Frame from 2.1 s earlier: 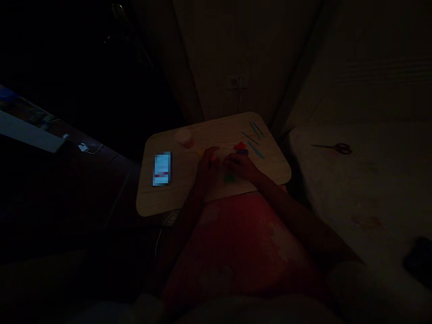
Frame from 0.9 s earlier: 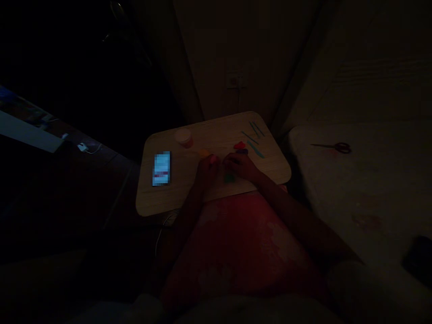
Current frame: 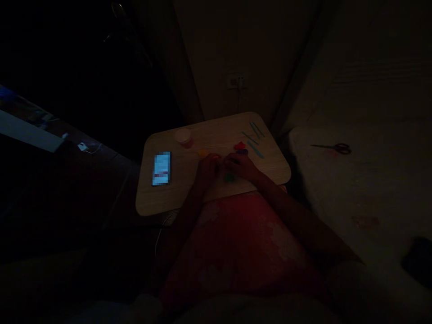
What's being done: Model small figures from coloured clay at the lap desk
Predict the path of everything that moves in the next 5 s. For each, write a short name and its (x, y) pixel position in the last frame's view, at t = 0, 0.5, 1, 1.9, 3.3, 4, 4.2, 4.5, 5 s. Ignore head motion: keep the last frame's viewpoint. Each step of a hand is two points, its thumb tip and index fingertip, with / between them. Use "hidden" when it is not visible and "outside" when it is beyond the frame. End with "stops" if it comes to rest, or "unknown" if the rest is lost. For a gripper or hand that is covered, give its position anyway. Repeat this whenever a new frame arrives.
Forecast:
left hand: (217, 156)/(221, 159) (217, 156)/(219, 148) (217, 155)/(218, 163) (221, 157)/(222, 160) (219, 156)/(221, 154) (220, 157)/(219, 150) (218, 155)/(220, 156) (212, 152)/(215, 158) (212, 152)/(215, 157)

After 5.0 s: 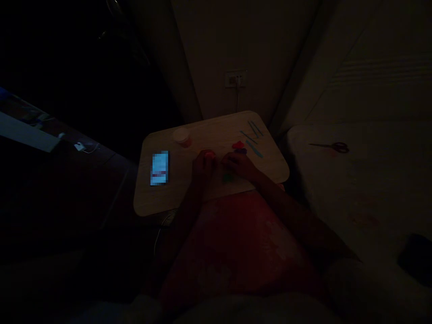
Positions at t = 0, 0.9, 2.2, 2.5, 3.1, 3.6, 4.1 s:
pink-red clay lump: (210, 155) (213, 155) (209, 157) (212, 160) (218, 159) (222, 162) (228, 157)
left hand: (210, 151)/(213, 157) (216, 154)/(217, 154) (211, 153)/(213, 157) (212, 156)/(214, 160) (218, 158)/(215, 156) (225, 161)/(218, 160) (224, 160)/(223, 152)
right hand: (223, 162)/(223, 165) (222, 161)/(224, 166) (223, 161)/(224, 166) (223, 161)/(224, 166) (222, 161)/(222, 164) (220, 166)/(220, 164) (229, 152)/(225, 164)

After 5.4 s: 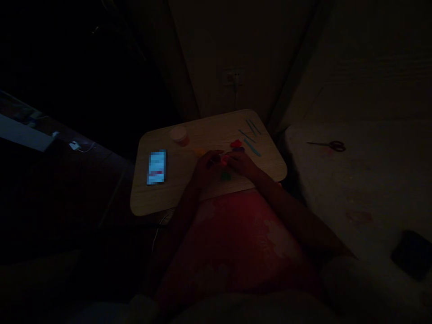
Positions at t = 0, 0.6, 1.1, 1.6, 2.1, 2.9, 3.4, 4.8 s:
left hand: (225, 163)/(224, 155) (225, 159)/(220, 162) (224, 161)/(225, 158) (222, 157)/(218, 161) (225, 160)/(221, 165) (224, 161)/(221, 166) (219, 156)/(214, 157) (220, 159)/(219, 160)
right hand: (222, 157)/(223, 166) (218, 167)/(223, 168) (220, 160)/(224, 169) (219, 163)/(221, 160) (220, 159)/(221, 163) (219, 163)/(222, 161) (219, 163)/(223, 160) (219, 166)/(216, 155)

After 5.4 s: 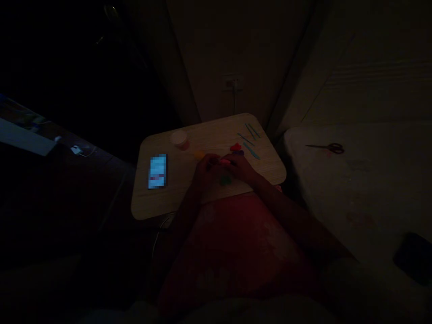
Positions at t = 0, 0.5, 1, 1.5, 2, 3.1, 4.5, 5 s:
left hand: (220, 165)/(219, 159) (228, 170)/(227, 162) (223, 163)/(218, 165) (222, 162)/(219, 172) stops

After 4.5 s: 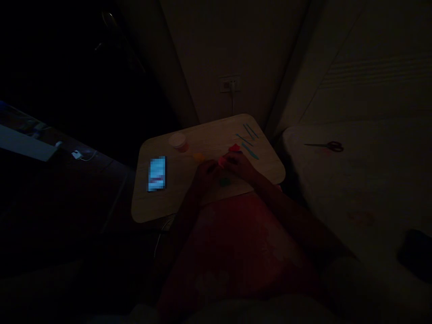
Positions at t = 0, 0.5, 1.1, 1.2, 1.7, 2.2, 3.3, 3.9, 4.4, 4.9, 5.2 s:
right hand: (220, 162)/(221, 165) (218, 168)/(220, 165) (219, 164)/(221, 163) (219, 164)/(222, 164) (218, 170)/(221, 165) (220, 167)/(222, 166) (219, 164)/(221, 164) (219, 166)/(221, 166) (218, 173)/(220, 168) (220, 166)/(221, 167) (220, 169)/(223, 168)

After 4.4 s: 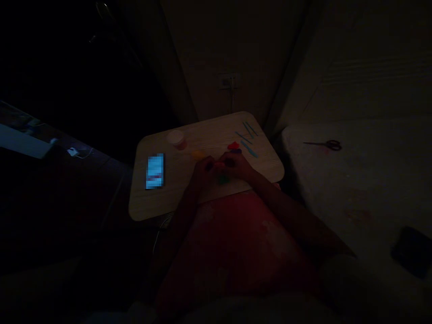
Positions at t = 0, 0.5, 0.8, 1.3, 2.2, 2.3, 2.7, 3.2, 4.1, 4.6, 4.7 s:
left hand: (221, 163)/(214, 169) (223, 164)/(216, 168) (223, 164)/(217, 167) (220, 161)/(216, 166) (223, 165)/(219, 163) (223, 165)/(217, 164) (224, 165)/(218, 165) (224, 166)/(218, 169) (223, 166)/(216, 165) (225, 168)/(220, 161) (225, 167)/(220, 160)
right hand: (216, 171)/(219, 166) (218, 164)/(220, 165) (219, 167)/(221, 166) (216, 173)/(215, 162) (220, 161)/(221, 163) (220, 162)/(221, 164) (221, 162)/(222, 160) (221, 164)/(223, 158) (221, 165)/(220, 160) (222, 162)/(220, 157) (221, 162)/(220, 157)

